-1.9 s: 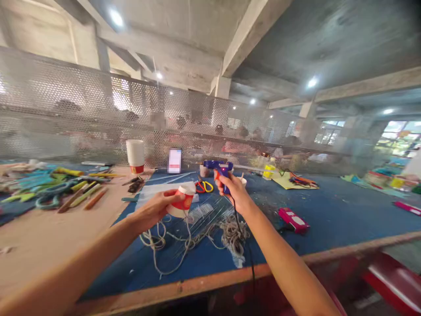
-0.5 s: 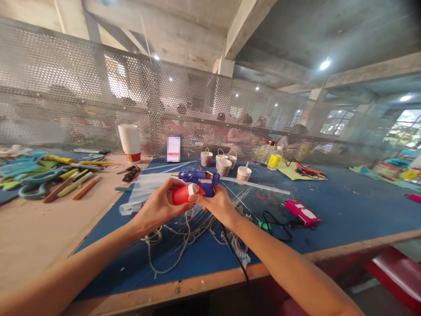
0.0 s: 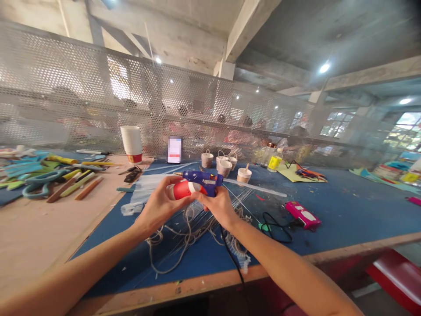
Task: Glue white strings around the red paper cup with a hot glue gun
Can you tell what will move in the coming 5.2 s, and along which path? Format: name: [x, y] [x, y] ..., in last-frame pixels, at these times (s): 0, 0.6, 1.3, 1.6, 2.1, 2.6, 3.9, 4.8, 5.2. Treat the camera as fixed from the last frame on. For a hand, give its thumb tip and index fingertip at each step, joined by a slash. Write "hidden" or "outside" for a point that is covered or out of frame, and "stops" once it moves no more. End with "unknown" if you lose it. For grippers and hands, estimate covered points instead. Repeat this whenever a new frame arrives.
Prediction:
red and white paper cup: [184, 190] [184, 187] [177, 184] [172, 182] [169, 179] [167, 178] [173, 182] [178, 187] [181, 192]
blue hot glue gun: [205, 180] [208, 178] [214, 174] [215, 175] [208, 183] [205, 186] [204, 185] [211, 182] [213, 179]
left hand: [193, 196]/[181, 182] [195, 193]/[188, 190] [186, 190]/[183, 185] [181, 187]/[176, 183] [178, 184]/[174, 179] [176, 186]/[172, 180] [177, 183]/[178, 176] [181, 187]/[183, 182] [186, 194]/[187, 187]
right hand: [192, 194]/[198, 196] [193, 192]/[199, 191] [202, 183]/[203, 185] [207, 183]/[204, 184] [201, 194]/[206, 192] [199, 196]/[210, 198] [194, 198]/[191, 200] [197, 194]/[197, 193] [201, 192]/[201, 192]

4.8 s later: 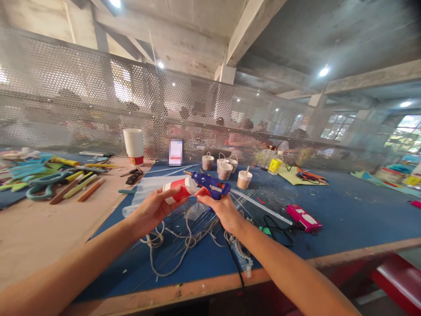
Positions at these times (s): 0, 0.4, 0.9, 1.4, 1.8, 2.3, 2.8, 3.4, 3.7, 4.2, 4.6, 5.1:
red and white paper cup: [179, 190] [182, 194] [184, 195] [186, 200] [185, 201] [174, 192] [183, 198] [174, 190] [165, 184] [167, 183] stops
blue hot glue gun: [212, 184] [213, 181] [213, 181] [213, 179] [213, 180] [213, 181] [211, 183] [215, 179] [207, 186] [203, 191] stops
left hand: [182, 189]/[184, 184] [186, 196]/[188, 189] [193, 204]/[192, 198] [195, 206]/[191, 202] [192, 202]/[189, 199] [180, 192]/[174, 189] [188, 197]/[185, 194] [177, 187]/[176, 185] [171, 182]/[166, 181] [175, 181]/[172, 180] [177, 183]/[174, 180] [178, 184]/[176, 182]
right hand: [198, 196]/[198, 195] [202, 194]/[202, 194] [202, 193]/[202, 193] [203, 192]/[203, 192] [204, 192]/[203, 191] [202, 190]/[202, 191] [196, 196]/[203, 197] [205, 185]/[206, 188] [200, 195]/[202, 199] [197, 199]/[204, 202] stops

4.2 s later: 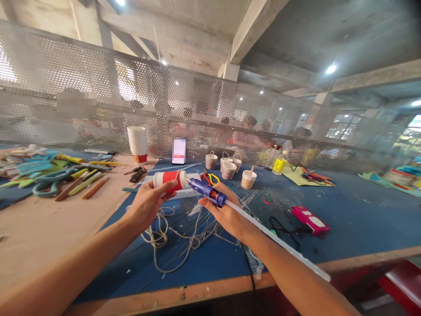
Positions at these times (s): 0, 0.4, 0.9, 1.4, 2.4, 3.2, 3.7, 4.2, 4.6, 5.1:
blue hot glue gun: [208, 191] [208, 192] [208, 191] [208, 190] [210, 189] [212, 188] [215, 185] [229, 181] [230, 186] [230, 194]
left hand: [179, 180]/[176, 179] [181, 183]/[178, 179] [182, 183]/[179, 181] [181, 183]/[180, 181] [182, 184]/[179, 182] [183, 188]/[178, 188] [184, 188]/[180, 186] [181, 184]/[178, 182] [181, 188]/[178, 181] [181, 184]/[178, 182]
right hand: [202, 199]/[209, 202] [202, 198]/[210, 204] [202, 198]/[209, 203] [202, 198]/[207, 201] [203, 197]/[208, 198] [205, 194]/[210, 197] [207, 191]/[210, 196] [220, 179]/[221, 191] [222, 186]/[226, 197] [225, 192]/[236, 202]

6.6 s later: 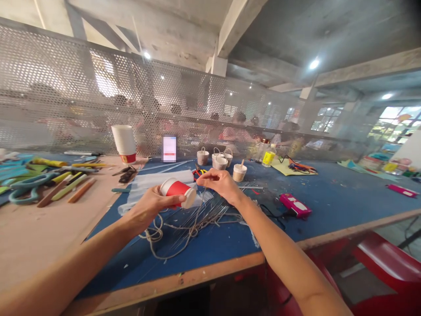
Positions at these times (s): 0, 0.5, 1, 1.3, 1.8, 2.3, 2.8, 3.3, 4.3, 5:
left hand: [188, 200]/[181, 195] [183, 191]/[184, 188] [186, 194]/[183, 189] [186, 195]/[183, 190] [185, 193]/[184, 189] [186, 197]/[185, 191] [188, 200]/[184, 195] [188, 205]/[185, 197] stops
right hand: [197, 182]/[198, 182] [199, 179]/[200, 181] [197, 186]/[198, 184] [195, 188]/[199, 187] [196, 193]/[197, 191] [197, 195]/[199, 192] [195, 199]/[198, 197] [194, 202]/[196, 199] [194, 201]/[196, 199] [193, 199]/[196, 195]

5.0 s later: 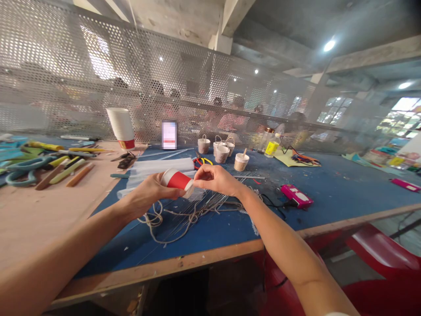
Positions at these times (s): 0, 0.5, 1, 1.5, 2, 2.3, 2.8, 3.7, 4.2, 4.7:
red and white paper cup: [178, 182] [178, 182] [178, 182] [178, 183] [178, 182] [179, 183] [179, 183] [173, 176] [165, 169] [161, 164]
left hand: [188, 191]/[182, 185] [185, 192]/[182, 186] [188, 192]/[182, 185] [187, 193]/[182, 184] [186, 194]/[182, 184] [186, 195]/[182, 185] [186, 194]/[181, 185] [181, 187]/[178, 176] [177, 177]/[169, 169] [177, 174]/[165, 167]
right hand: [192, 186]/[196, 183] [193, 185]/[196, 182] [194, 184]/[197, 182] [194, 184]/[197, 182] [194, 184]/[198, 183] [195, 184]/[198, 182] [194, 185]/[198, 182] [194, 180]/[197, 177] [189, 182]/[188, 186] [226, 168]/[229, 172]

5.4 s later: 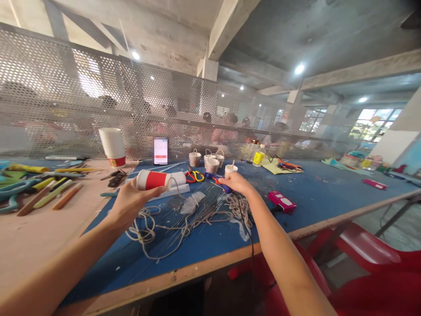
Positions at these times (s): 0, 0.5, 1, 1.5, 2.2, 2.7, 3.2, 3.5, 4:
blue hot glue gun: [219, 182] [207, 160] [199, 171] [197, 175] stops
right hand: [216, 180]/[225, 186] [210, 169]/[206, 170] [197, 186]/[196, 186] [195, 190]/[195, 185] [195, 191]/[195, 187] [196, 192]/[195, 187] [196, 191]/[195, 186] [196, 191]/[194, 185] [197, 189]/[195, 182]

